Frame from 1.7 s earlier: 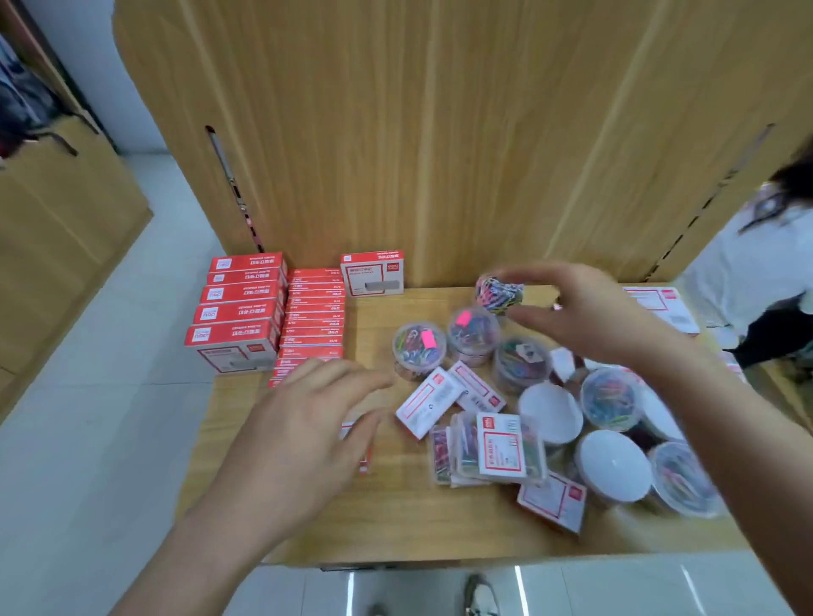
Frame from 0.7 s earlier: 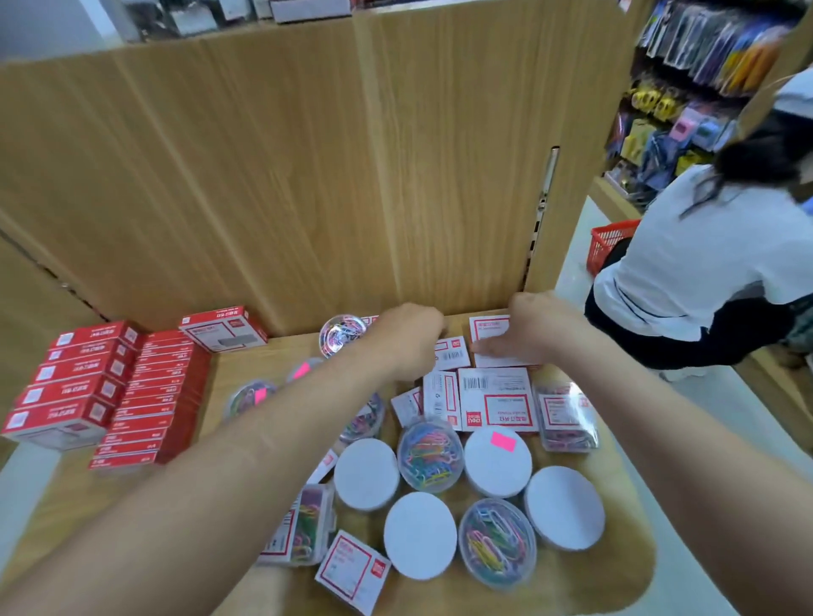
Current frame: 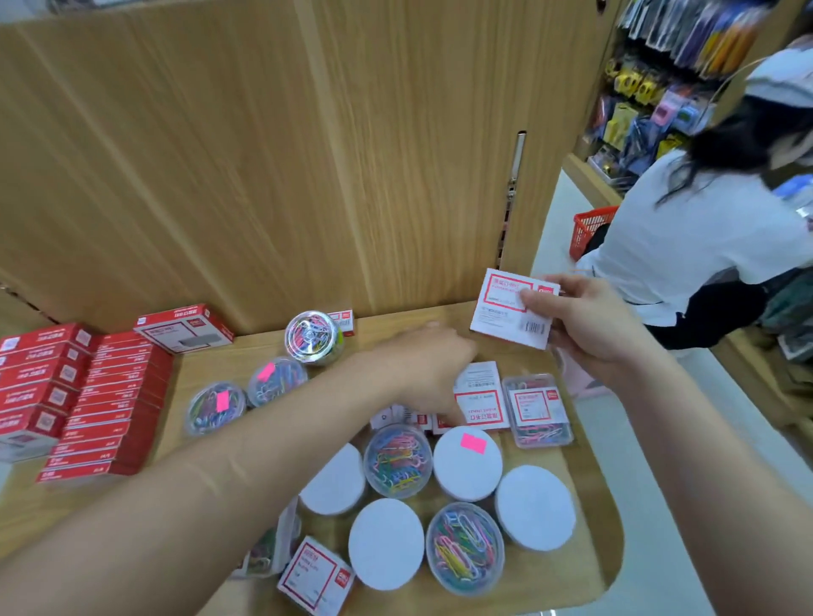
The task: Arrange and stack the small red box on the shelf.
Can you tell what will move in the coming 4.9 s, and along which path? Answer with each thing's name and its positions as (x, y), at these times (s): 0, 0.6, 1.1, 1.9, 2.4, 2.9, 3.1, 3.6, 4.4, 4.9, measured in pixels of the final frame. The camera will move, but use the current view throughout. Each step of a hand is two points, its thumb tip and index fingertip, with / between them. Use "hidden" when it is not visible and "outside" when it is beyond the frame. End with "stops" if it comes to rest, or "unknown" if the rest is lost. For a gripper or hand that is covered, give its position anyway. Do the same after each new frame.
red and white staple box: (514, 309) (480, 333) (469, 362) (413, 296) (216, 360) (88, 421) (113, 384) (151, 326) (163, 324) (171, 320)
red and white staple box: (474, 396) (418, 351) (413, 363) (318, 322) (190, 356) (131, 387) (154, 354) (177, 347) (180, 348) (184, 345)
left hand: (471, 428)/(464, 368) (376, 350)/(424, 353) (407, 350)/(407, 318) (312, 276)/(327, 261) (188, 307)/(201, 278) (142, 347)/(154, 302) (108, 369)/(119, 292) (156, 361)/(147, 316) (155, 348)/(152, 298) (168, 346)/(164, 298)
right hand: (520, 296)/(519, 292) (466, 359)/(477, 330) (455, 388)/(443, 310) (425, 268)/(401, 237) (214, 337)/(227, 306) (100, 390)/(124, 321) (123, 359)/(149, 329) (175, 357)/(180, 313) (190, 350)/(199, 306) (195, 332)/(188, 329)

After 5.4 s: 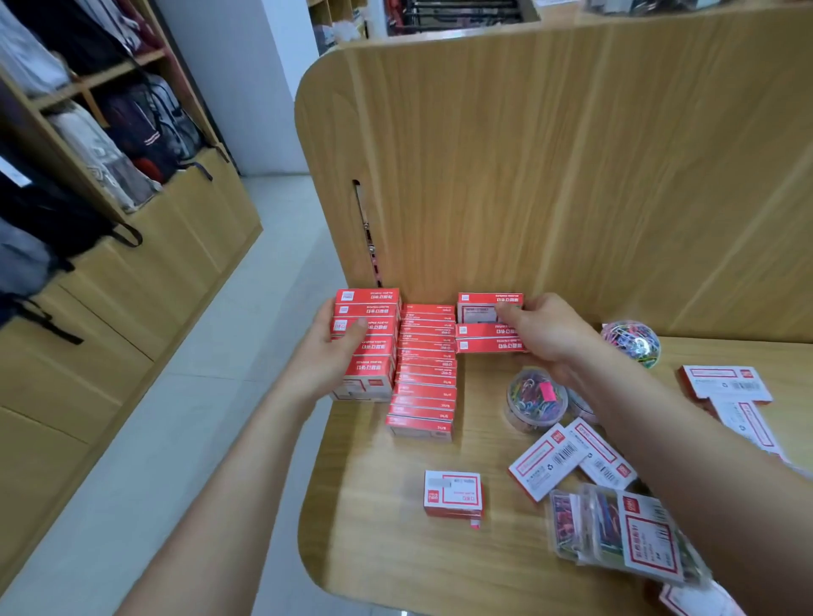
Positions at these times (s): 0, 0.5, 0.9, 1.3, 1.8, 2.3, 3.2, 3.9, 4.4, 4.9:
red and white staple box: (489, 330) (488, 304) (487, 302) (495, 304) (492, 309) stops
slim red and white staple box: (724, 382) (724, 382) (724, 382) (724, 382) (724, 382) (724, 382) (724, 382) (724, 382) (733, 383) (772, 303)
round paper clip jar with pink sticker: (588, 398) (588, 398) (588, 398) (588, 398) (588, 398) (596, 388) (777, 336) outside stops
left hand: (367, 316)/(356, 301) (369, 310)/(350, 291) (366, 312)/(339, 288) (482, 319)/(471, 277) (484, 325)/(471, 281) (525, 383)/(524, 358) (651, 364)/(619, 311) (687, 338)/(657, 333) (650, 336)/(660, 314) (680, 278)/(701, 281)
right hand: (492, 304)/(491, 325) (482, 333)/(492, 325) (485, 322)/(498, 328) (492, 330)/(499, 328) (503, 332)/(520, 317) (597, 390)/(570, 332) (764, 355)/(773, 307) (700, 347)/(678, 338) (763, 386)/(731, 372) (793, 286)/(772, 313)

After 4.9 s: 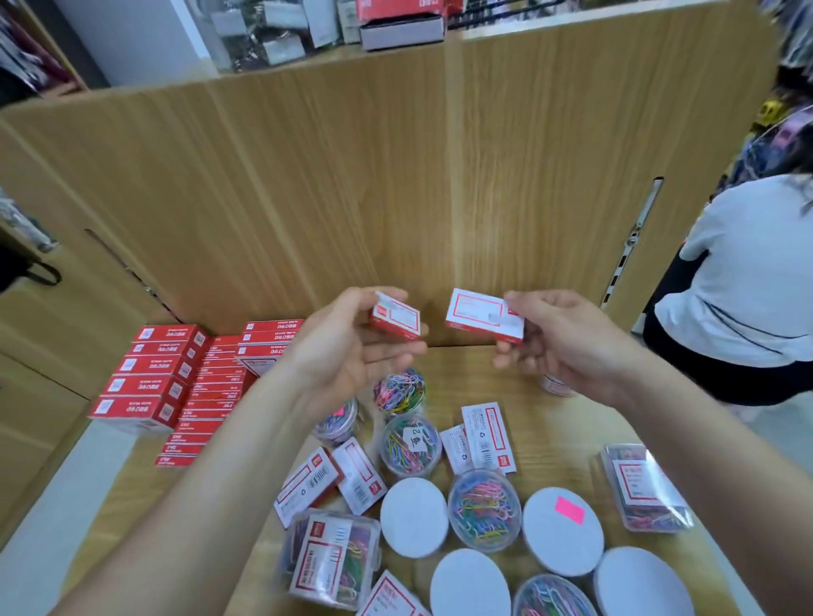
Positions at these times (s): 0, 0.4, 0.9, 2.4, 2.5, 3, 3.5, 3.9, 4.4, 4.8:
small red staple box: (396, 315) (384, 361) (255, 386) (98, 525) (98, 526) (159, 526) (182, 533) (142, 524) (120, 491) (79, 487)
stack of small red staple boxes: (206, 530) (206, 530) (206, 530) (206, 530) (203, 530) (183, 538) (198, 543) (148, 540) (124, 506) (78, 505)
slim red and white staple box: (485, 315) (434, 335) (358, 351) (181, 474) stops
left hand: (389, 300)/(414, 300) (400, 321)/(411, 332) (258, 372)/(275, 355) (124, 509)/(146, 465) (126, 521)/(136, 473) (185, 546)/(190, 492) (188, 543)/(209, 498) (132, 538)/(162, 497) (119, 513)/(138, 471) (113, 495)/(135, 454)
right hand: (503, 297)/(486, 325) (450, 313)/(431, 343) (370, 354)/(356, 342) (183, 549)/(202, 490) (192, 544)/(208, 500) (186, 541)/(186, 490) (188, 542)/(203, 501) (168, 567)/(190, 499) (137, 540)/(153, 493) (32, 500)/(120, 452)

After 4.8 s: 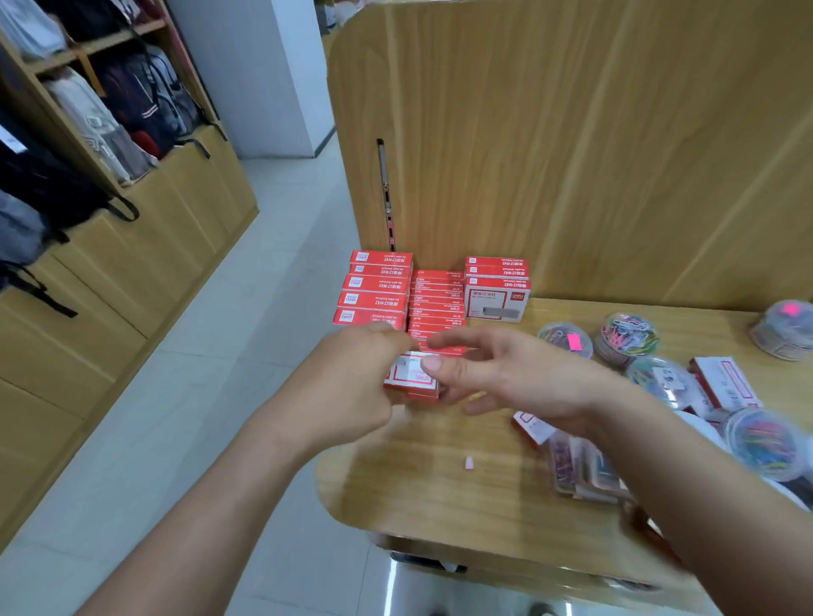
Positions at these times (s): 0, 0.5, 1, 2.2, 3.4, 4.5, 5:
small red staple box: (413, 371) (582, 292) (559, 305) (510, 349) (491, 334) stops
stack of small red staple boxes: (414, 387) (578, 302) (563, 286) (511, 328) (505, 316) stops
slim red and white staple box: (535, 424) (535, 424) (535, 424) (535, 424) (567, 398) (620, 335) (613, 302)
slim red and white staple box: (725, 384) (725, 384) (725, 384) (725, 384) (725, 384) (745, 311) (679, 324)
left hand: (408, 389)/(425, 355) (532, 311)/(541, 262) (583, 341)/(561, 340) (514, 351)/(486, 319) (606, 405)/(578, 377) (640, 305)/(650, 305) (612, 317)/(640, 295)
right hand: (424, 368)/(420, 350) (587, 313)/(582, 298) (570, 314)/(558, 278) (538, 367)/(530, 319) (715, 344)/(703, 307) (736, 320)/(689, 290) (682, 273)/(624, 314)

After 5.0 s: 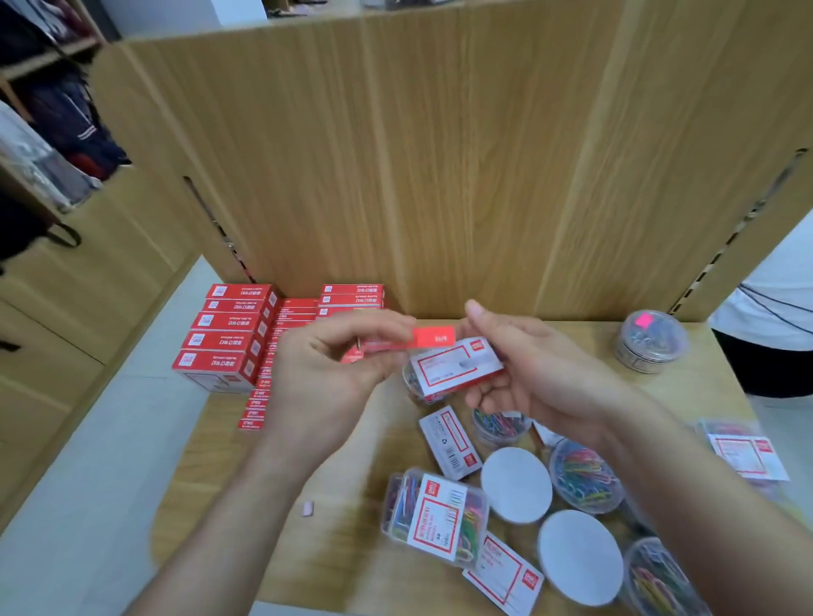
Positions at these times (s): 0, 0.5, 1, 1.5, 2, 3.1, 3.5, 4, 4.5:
slim red and white staple box: (406, 340) (398, 355) (384, 358) (481, 359) (504, 353) (393, 420) (296, 441) (265, 451) (263, 450)
slim red and white staple box: (456, 365) (447, 340) (416, 355) (489, 344) (501, 372) (393, 432) (295, 425) (264, 440) (263, 439)
slim red and white staple box: (450, 442) (450, 442) (450, 442) (450, 442) (415, 439) (382, 404) (273, 471) (244, 474) (248, 472)
left hand: (406, 357)/(408, 339) (401, 383)/(382, 309) (385, 388)/(368, 331) (421, 440)/(458, 412) (401, 453)/(413, 416) (366, 405)/(377, 380) (287, 479)/(277, 426) (258, 478)/(232, 420) (264, 470)/(228, 391)
right hand: (459, 310)/(430, 349) (421, 348)/(415, 340) (422, 318)/(391, 330) (488, 356)/(480, 335) (513, 348)/(508, 334) (396, 389)/(387, 374) (324, 440)/(309, 373) (241, 476)/(232, 449) (261, 486)/(254, 405)

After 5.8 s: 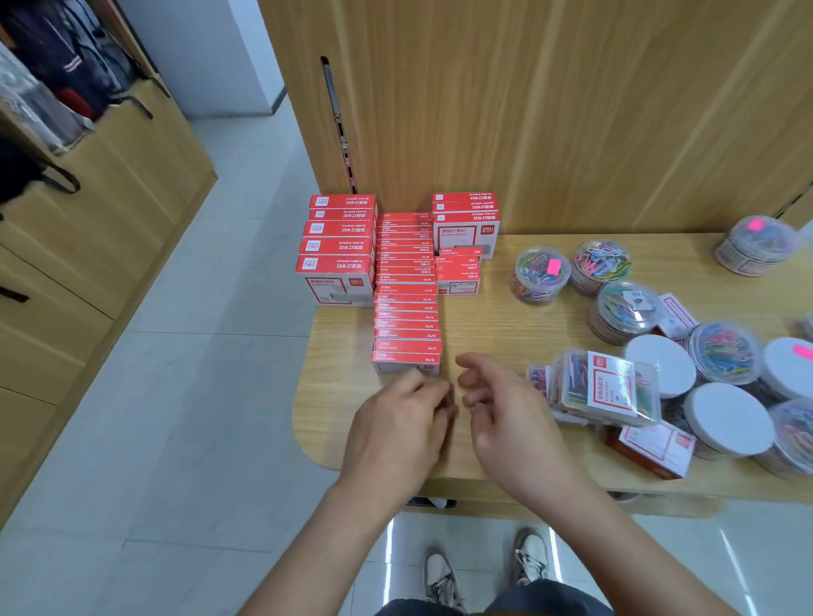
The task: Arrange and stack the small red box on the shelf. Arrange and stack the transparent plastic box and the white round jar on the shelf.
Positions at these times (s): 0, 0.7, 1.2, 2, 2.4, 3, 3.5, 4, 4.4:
transparent plastic box of paper clips: (607, 386) (607, 386) (607, 386) (607, 386) (607, 386) (607, 384) (607, 381) (657, 286) (732, 257)
transparent plastic box with red label: (544, 391) (544, 391) (544, 391) (544, 391) (544, 391) (555, 396) (564, 401) (558, 385) (554, 375)
left hand: (452, 407)/(450, 405) (423, 410)/(438, 365) (419, 402)/(420, 385) (388, 367)/(374, 376) (389, 366)/(386, 335) (392, 370)/(391, 354) (582, 436)/(569, 320) (565, 410)/(550, 358) (545, 389)/(571, 302)
right hand: (482, 406)/(451, 359) (412, 394)/(424, 397) (416, 406)/(415, 382) (420, 377)/(416, 322) (428, 372)/(418, 326) (499, 361)/(489, 308) (604, 419)/(591, 346) (651, 298)/(640, 293) (713, 286)/(718, 245)

